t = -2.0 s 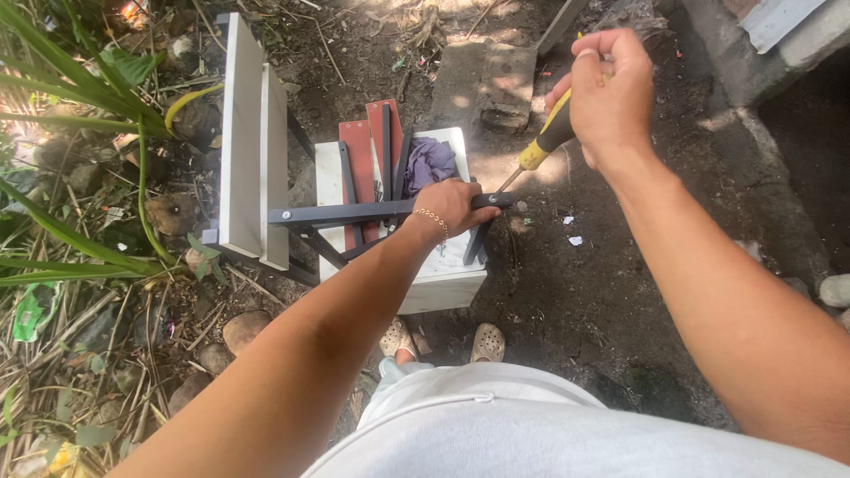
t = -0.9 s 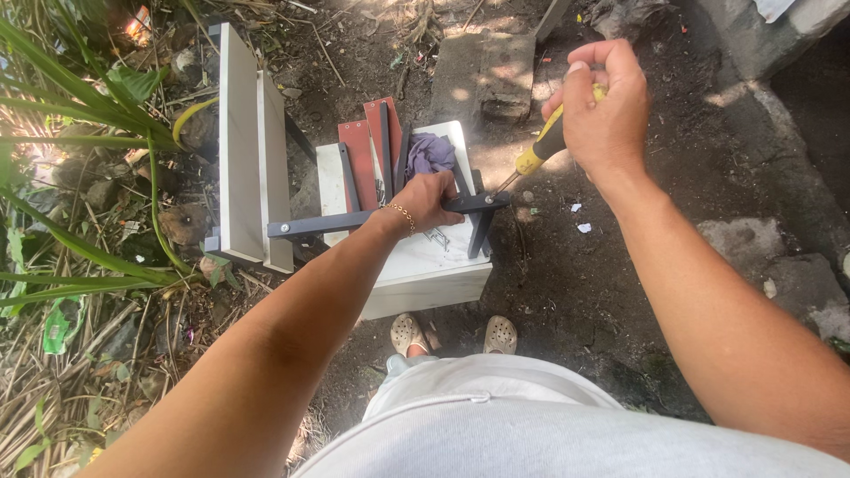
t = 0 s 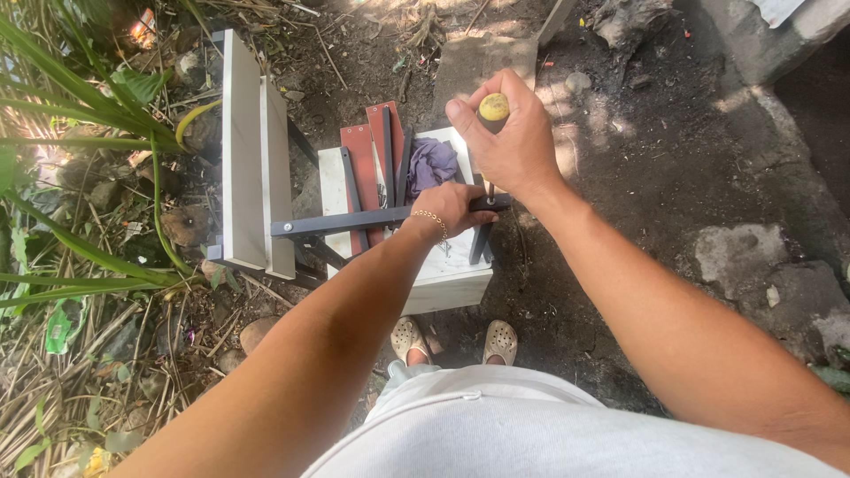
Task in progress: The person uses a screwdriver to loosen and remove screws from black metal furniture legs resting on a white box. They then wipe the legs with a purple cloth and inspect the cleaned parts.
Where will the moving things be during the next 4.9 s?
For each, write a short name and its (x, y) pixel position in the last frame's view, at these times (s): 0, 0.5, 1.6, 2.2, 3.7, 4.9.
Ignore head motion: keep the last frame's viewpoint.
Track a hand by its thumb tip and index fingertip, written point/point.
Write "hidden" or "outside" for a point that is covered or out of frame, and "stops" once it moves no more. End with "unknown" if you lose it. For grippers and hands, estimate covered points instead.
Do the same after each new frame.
yellow and black screwdriver: (493, 133) (508, 146) (506, 144) (506, 151) (498, 142) (500, 136)
left hand: (495, 219)/(483, 204) (497, 221)/(465, 212) (497, 220)/(468, 209) (489, 220)/(461, 209) (488, 219)/(470, 198) (487, 214)/(467, 194)
right hand: (450, 108)/(475, 113) (481, 94)/(497, 108) (486, 99)/(505, 99) (480, 115)/(503, 115) (467, 101)/(509, 80) (511, 130)/(493, 96)

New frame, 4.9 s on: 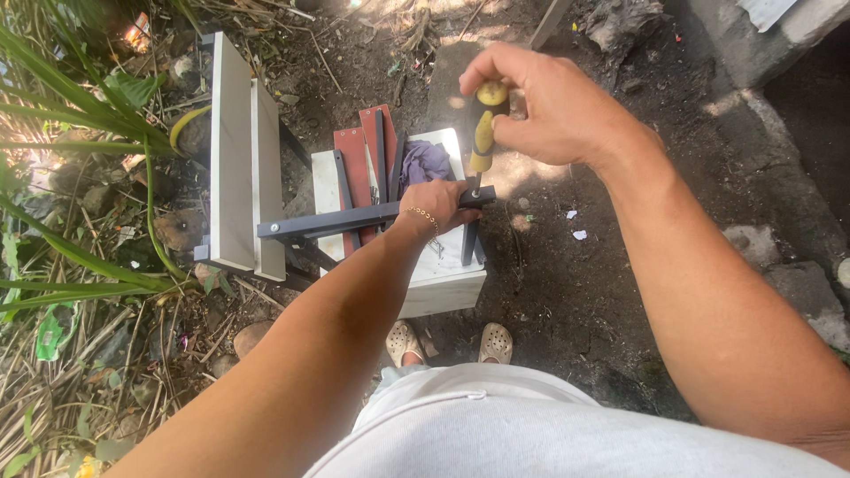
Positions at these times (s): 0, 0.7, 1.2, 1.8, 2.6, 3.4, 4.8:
yellow and black screwdriver: (485, 137) (488, 137) (457, 139) (495, 133) (480, 144) (490, 138) (485, 134)
right hand: (495, 131)/(476, 98) (466, 117)/(498, 77) (454, 133)/(457, 98) (479, 118)/(483, 78) (473, 147)/(452, 108) (475, 111)/(461, 68) (455, 132)/(471, 88)

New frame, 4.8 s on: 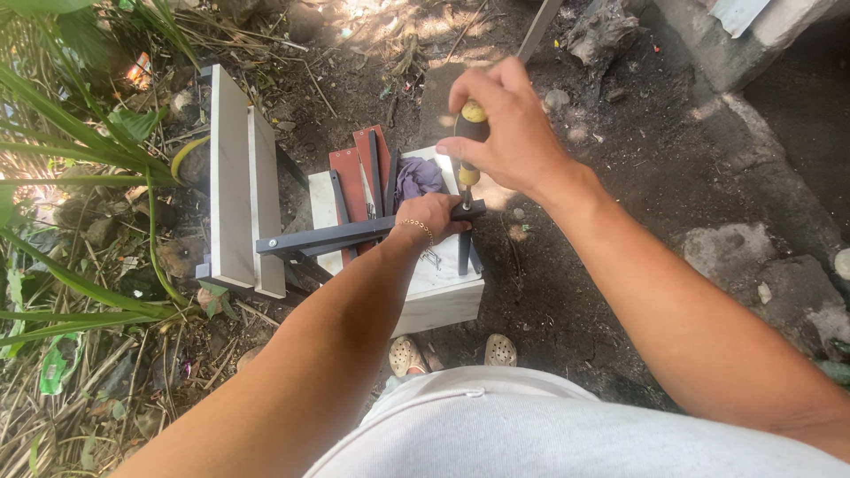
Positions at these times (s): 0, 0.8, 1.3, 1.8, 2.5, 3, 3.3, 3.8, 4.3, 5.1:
yellow and black screwdriver: (470, 149) (469, 151) (527, 177) hidden hidden (528, 212) hidden hidden hidden hidden
right hand: (442, 148)/(455, 107) (436, 138)/(453, 120) (474, 160)/(481, 159) (456, 213)/(471, 199) (460, 211)/(472, 200) (471, 208)/(469, 206) (460, 213)/(478, 205) (460, 212)/(474, 198) (461, 213)/(476, 203) (472, 209)/(464, 209)

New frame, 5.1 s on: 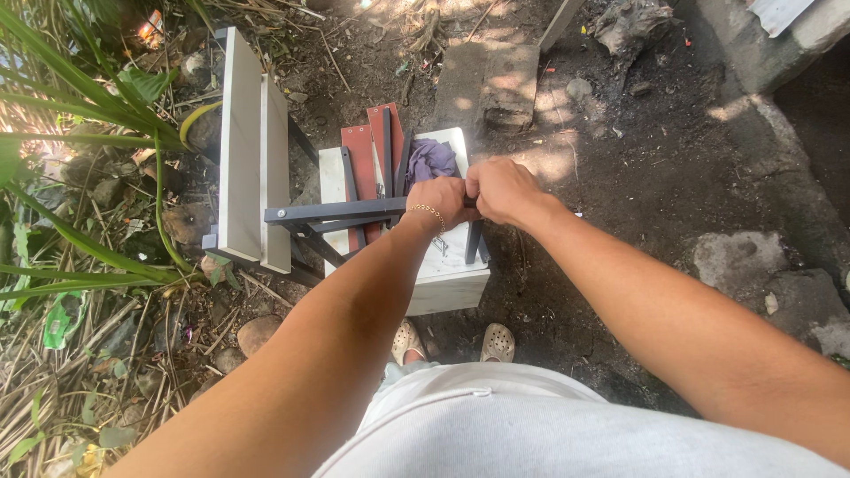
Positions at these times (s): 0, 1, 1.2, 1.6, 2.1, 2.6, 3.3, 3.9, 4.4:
yellow and black screwdriver: hidden (529, 228) (531, 225) (536, 218) (538, 212) (529, 255) (484, 280) (448, 282) (445, 276)
long black metal leg with attached crossbar: (381, 206) (382, 204) (384, 205) (382, 207) (382, 207) (365, 191) (333, 172) (320, 157) (345, 168)
short black metal crossbar: (471, 243) (471, 240) (474, 240) (472, 239) (472, 238) (444, 221) (413, 168) (387, 150) (400, 166)
small silver screw: hidden (481, 190) (480, 189) (478, 187) (499, 199) (517, 209) (476, 231) (442, 250) hidden
left hand: (481, 219)/(463, 201) (481, 217)/(468, 199) (482, 218)/(464, 204) (482, 217)/(467, 197) (480, 216)/(470, 198) (448, 191)/(442, 182) (412, 131)/(393, 120) (385, 116)/(371, 102) (397, 139)/(384, 139)
right hand: (485, 193)/(477, 193) (479, 200)/(488, 185) (492, 192)/(481, 193) (484, 188)/(481, 183) (506, 161)/(508, 154) (522, 203)/(527, 204) (479, 240)/(479, 238) (445, 252)/(444, 251) (446, 248)/(445, 248)

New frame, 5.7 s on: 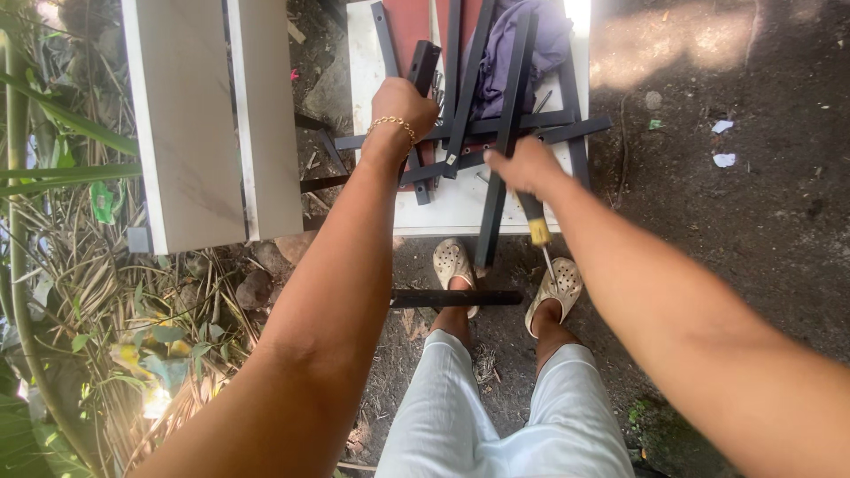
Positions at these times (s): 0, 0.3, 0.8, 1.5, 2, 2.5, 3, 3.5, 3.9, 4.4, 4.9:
yellow and black screwdriver: (534, 216) (520, 171) (514, 249) (568, 265) (507, 243) (497, 236) (507, 207) (482, 202) (460, 234) (396, 300) (290, 370)
long black metal leg with attached crossbar: (392, 119) (395, 137) (431, 136) (619, 176) (547, 183) (547, 171) (536, 158) (568, 164) (580, 163) (580, 159) (577, 183)
short black metal crossbar: (505, 139) (489, 119) (459, 139) stops
left hand: (427, 105)/(415, 104) (426, 128)/(414, 123) (469, 107)/(439, 100) (368, 172)/(370, 170) (405, 313)/(364, 240) (391, 259)/(373, 219) (397, 238)/(385, 205) (419, 238)/(401, 199) (429, 232)/(416, 198) (432, 233)/(417, 195) (420, 252)/(407, 217)
right hand: (486, 157)/(505, 174) (475, 124)/(488, 128) (456, 216)/(455, 180) (596, 160)/(574, 177) (542, 134)/(516, 153) (533, 136)/(512, 151) (560, 126)/(534, 157) outside/(516, 64) (403, 0)/(456, 91) (202, 170)/(347, 50) (86, 352)/(184, 287)

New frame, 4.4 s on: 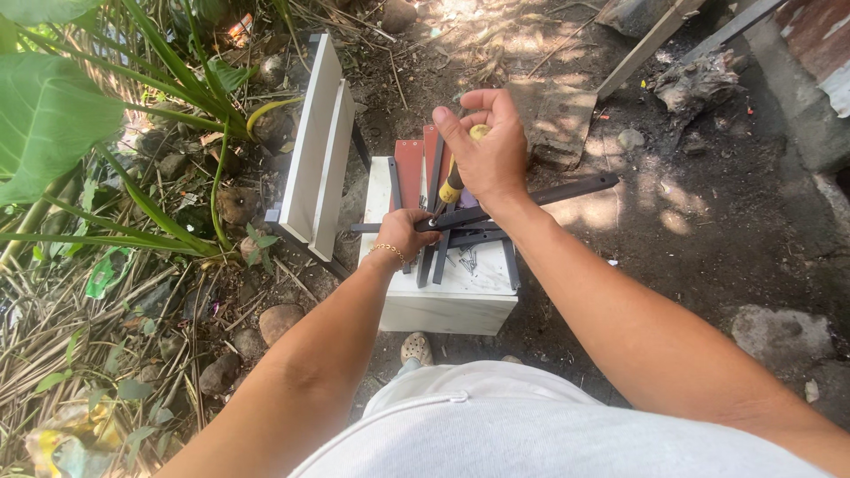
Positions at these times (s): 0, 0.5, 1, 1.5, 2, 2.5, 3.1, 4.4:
yellow and black screwdriver: (458, 174) (425, 183) (417, 187) (414, 190) (424, 177) (440, 182) (425, 168) (441, 161)
long black metal leg with attached crossbar: (517, 204) (515, 210) (501, 199) (500, 192) (530, 224) (503, 206) (521, 203) (517, 199)
left hand: (440, 238)/(434, 219) (434, 242)/(428, 225) (430, 247)/(425, 233) (429, 251)/(421, 243) (445, 255)/(439, 244) (433, 245)/(428, 234) (441, 239)/(433, 230) (442, 235)/(435, 228)
right hand: (439, 113)/(466, 105) (388, 150)/(404, 151) (390, 145)/(406, 146) (387, 158)/(406, 156) (389, 157)/(423, 141) (452, 196)/(429, 168) (416, 169)/(411, 152) (425, 143)/(440, 121)

